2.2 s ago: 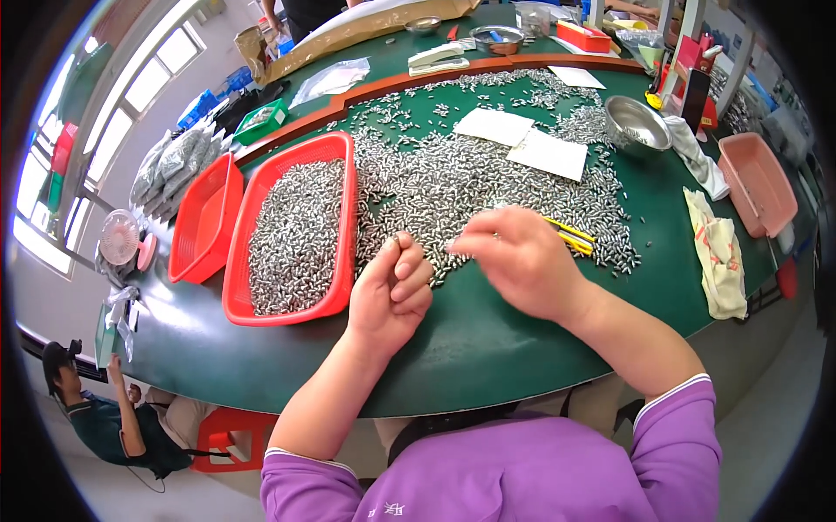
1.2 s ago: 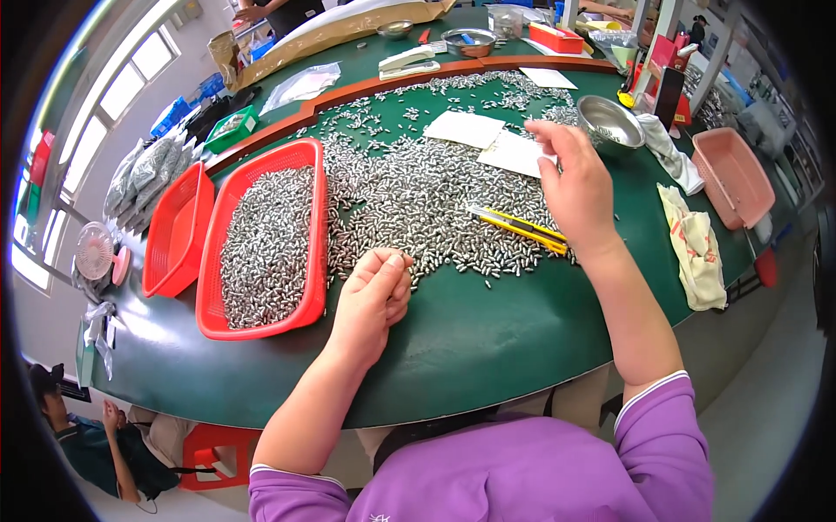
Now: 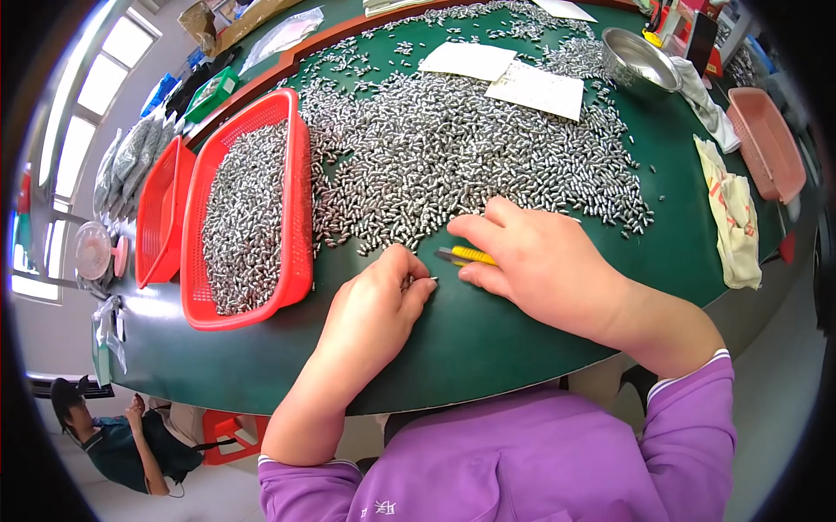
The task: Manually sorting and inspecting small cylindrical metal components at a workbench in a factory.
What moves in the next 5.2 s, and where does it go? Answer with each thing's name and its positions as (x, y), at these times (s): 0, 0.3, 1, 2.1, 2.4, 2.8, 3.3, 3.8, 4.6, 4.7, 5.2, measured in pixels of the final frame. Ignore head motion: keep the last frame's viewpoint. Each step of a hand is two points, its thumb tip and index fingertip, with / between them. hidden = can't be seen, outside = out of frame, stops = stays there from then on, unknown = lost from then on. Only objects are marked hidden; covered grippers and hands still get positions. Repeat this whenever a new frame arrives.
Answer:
yellow utility knife: (489, 261) (478, 272) (483, 292) (499, 165) (549, 175) stops
handful of small metal cylinders: (408, 282) (405, 279) (409, 282) (398, 269) (381, 263) (385, 264) (385, 261) (395, 260) (412, 259) (413, 260) (411, 278)
left hand: (428, 284)/(412, 279) (424, 282)/(411, 277) (427, 284)/(409, 281) (425, 264)/(411, 267) (385, 225)/(393, 241) (380, 226)/(391, 238) (395, 232)/(404, 216) (442, 231)/(445, 235) (441, 249)/(443, 252) (442, 252)/(444, 255) (422, 242)/(436, 249)
right hand: (474, 271)/(467, 235) (475, 276)/(467, 258) (463, 290)/(458, 274) (494, 174)/(489, 157) (470, 225)/(467, 201) (463, 226)/(465, 216) (469, 233)/(465, 222) (474, 219)/(472, 207) (456, 255)/(437, 236) (455, 260)/(439, 240) (453, 251)/(449, 236)

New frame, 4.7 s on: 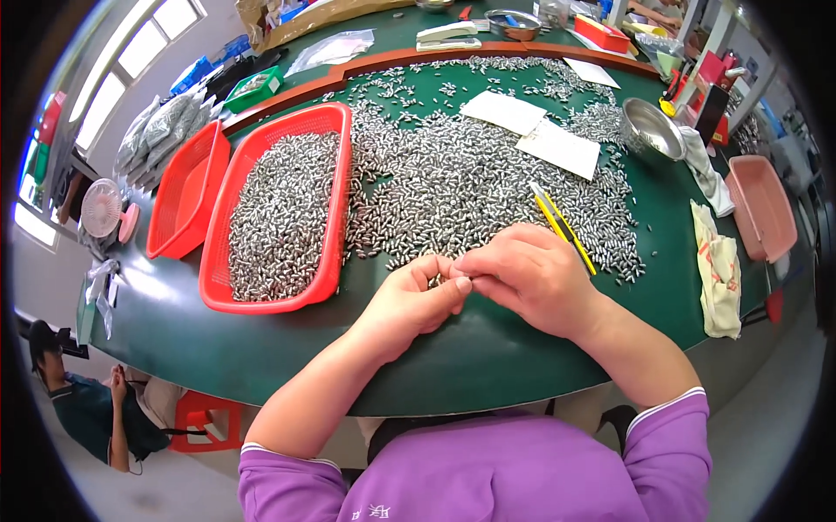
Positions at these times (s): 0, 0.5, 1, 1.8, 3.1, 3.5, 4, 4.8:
handful of small metal cylinders: (435, 281) (434, 295) (433, 299) (426, 294) (427, 276) (434, 280) (425, 279) (435, 296)
left hand: (463, 277)/(463, 280) (448, 265)/(459, 273) (449, 265)/(457, 274) (441, 260)/(453, 265) (431, 240)/(448, 249) (437, 246)/(453, 252) (434, 248)/(447, 252) (451, 265)/(456, 269)
right hand: (475, 285)/(467, 264) (475, 277)/(475, 263) (474, 278)/(475, 264) (486, 260)/(479, 247) (477, 276)/(481, 264) (496, 271)/(489, 254) (493, 258)/(493, 251) (487, 273)/(491, 263)

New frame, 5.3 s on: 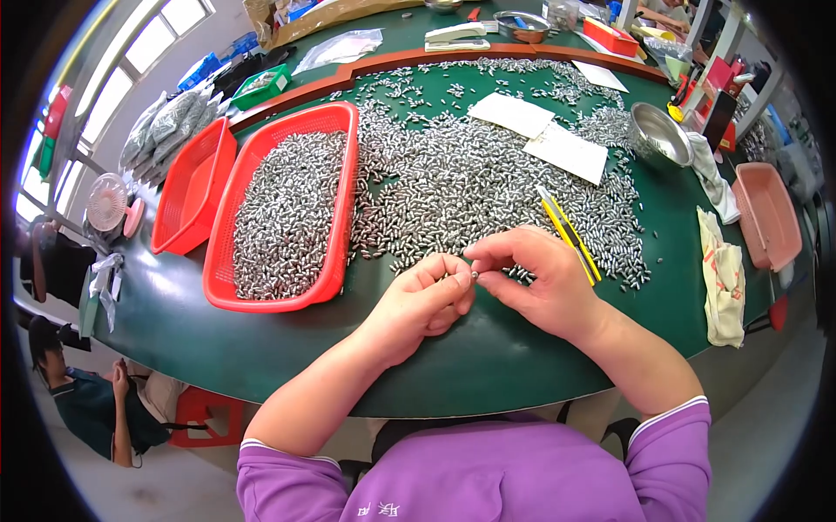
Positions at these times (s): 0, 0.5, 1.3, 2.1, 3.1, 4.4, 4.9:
left hand: (461, 274)/(467, 276) (456, 267)/(464, 275) (444, 255)/(457, 258) (299, 208)/(296, 197) (470, 289)/(471, 278) (297, 240)/(297, 227) (317, 276)/(327, 243)
right hand: (483, 280)/(474, 256) (487, 268)/(479, 245) (493, 261)/(485, 243) (480, 274)/(473, 260) (494, 268)/(495, 258) (504, 268)/(490, 259) (509, 290)/(487, 275)

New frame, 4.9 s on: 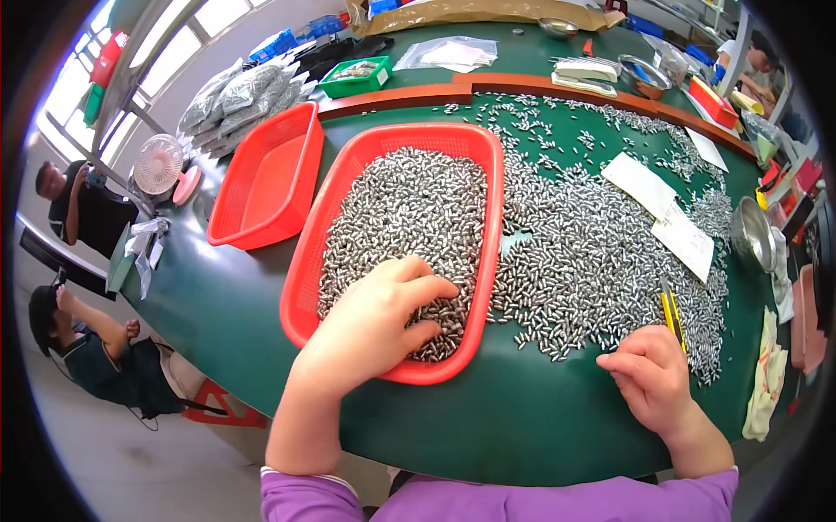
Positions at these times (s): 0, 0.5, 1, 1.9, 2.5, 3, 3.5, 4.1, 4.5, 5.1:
left hand: (431, 329)/(449, 295) (397, 274)/(402, 243) (416, 308)/(427, 273) (426, 337)/(432, 312) (425, 355)/(456, 329) (406, 289)/(410, 281) (404, 276)/(408, 239) (423, 335)/(440, 301) (430, 350)/(476, 292) (433, 360)/(452, 330)

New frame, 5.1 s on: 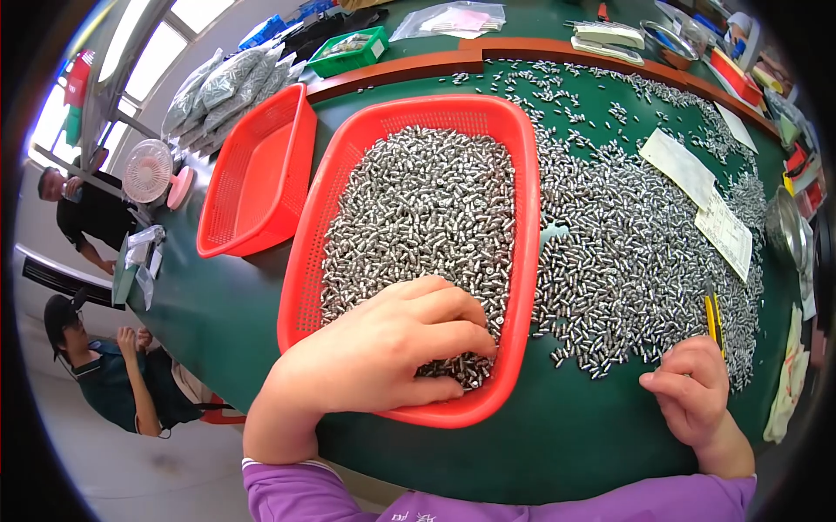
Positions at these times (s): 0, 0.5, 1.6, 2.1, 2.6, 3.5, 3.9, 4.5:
left hand: (456, 387)/(478, 355) (440, 333)/(451, 317) (439, 341)/(457, 317) (448, 356)/(481, 283) (431, 317)/(450, 297) (450, 356)/(463, 322) (452, 382)/(481, 343) (459, 375)/(490, 356)

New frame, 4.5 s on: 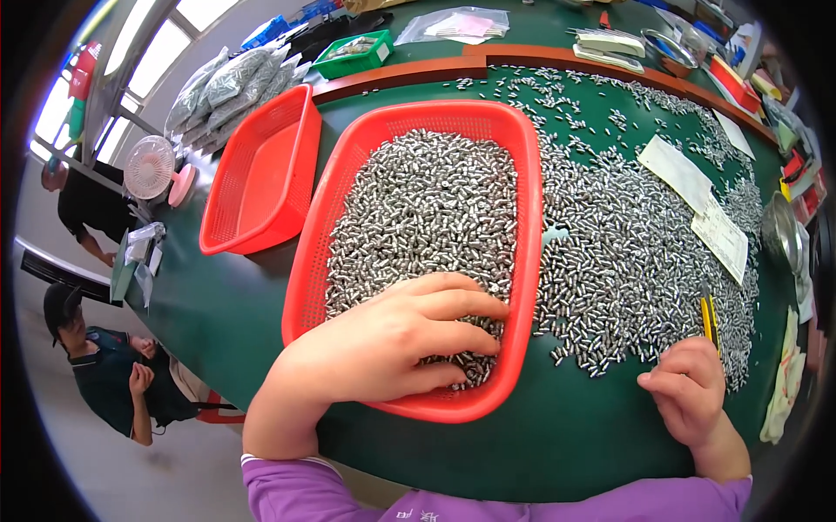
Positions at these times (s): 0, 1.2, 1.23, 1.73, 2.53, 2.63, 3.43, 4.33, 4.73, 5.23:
left hand: (462, 373)/(493, 354) (633, 372)/(630, 375) (629, 371)/(627, 375) (618, 385)/(615, 376) (611, 360)/(619, 369) (608, 351)/(615, 361) (611, 362)/(620, 363) (618, 374)/(617, 374) (614, 365)/(619, 374) (614, 364)/(619, 370)
right hand: (649, 388)/(645, 380) (656, 372)/(672, 349) (653, 375)/(670, 354) (643, 383)/(655, 377) (660, 349)/(664, 343) (667, 337)/(670, 330) (634, 350)/(640, 345) (640, 374)/(643, 363) (638, 382)/(643, 374) (648, 366)/(652, 358)

